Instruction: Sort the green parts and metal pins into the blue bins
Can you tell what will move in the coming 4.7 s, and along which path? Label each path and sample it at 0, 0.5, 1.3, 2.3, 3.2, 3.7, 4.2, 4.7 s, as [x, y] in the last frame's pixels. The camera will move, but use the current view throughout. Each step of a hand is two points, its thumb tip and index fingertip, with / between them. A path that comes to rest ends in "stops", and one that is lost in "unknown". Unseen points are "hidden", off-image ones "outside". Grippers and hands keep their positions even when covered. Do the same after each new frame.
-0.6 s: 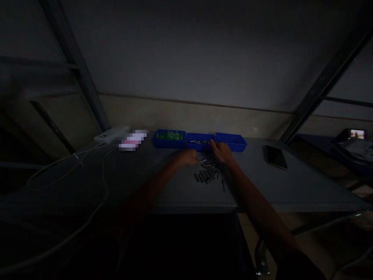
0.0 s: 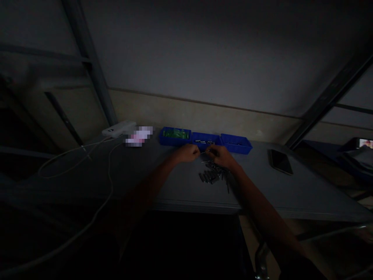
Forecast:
metal pin: [203, 152] [205, 146] [240, 142] hidden hidden hidden hidden hidden
metal pin: hidden hidden [206, 161] [207, 146] [237, 142] hidden hidden hidden
metal pin: hidden hidden hidden hidden hidden [205, 160] [204, 150] [205, 144]
left hand: [199, 154]/[198, 157] [202, 145]/[201, 149] [205, 163]/[204, 163] [203, 150]/[202, 151] [207, 162]/[207, 161] [202, 160]/[203, 162] [203, 149]/[204, 152] [203, 146]/[204, 148]
right hand: [207, 153]/[206, 153] [209, 148]/[208, 147] [240, 137]/[244, 143] [211, 145]/[212, 153] [234, 139]/[240, 139] [219, 141]/[222, 141] [208, 152]/[206, 151] [208, 147]/[208, 147]

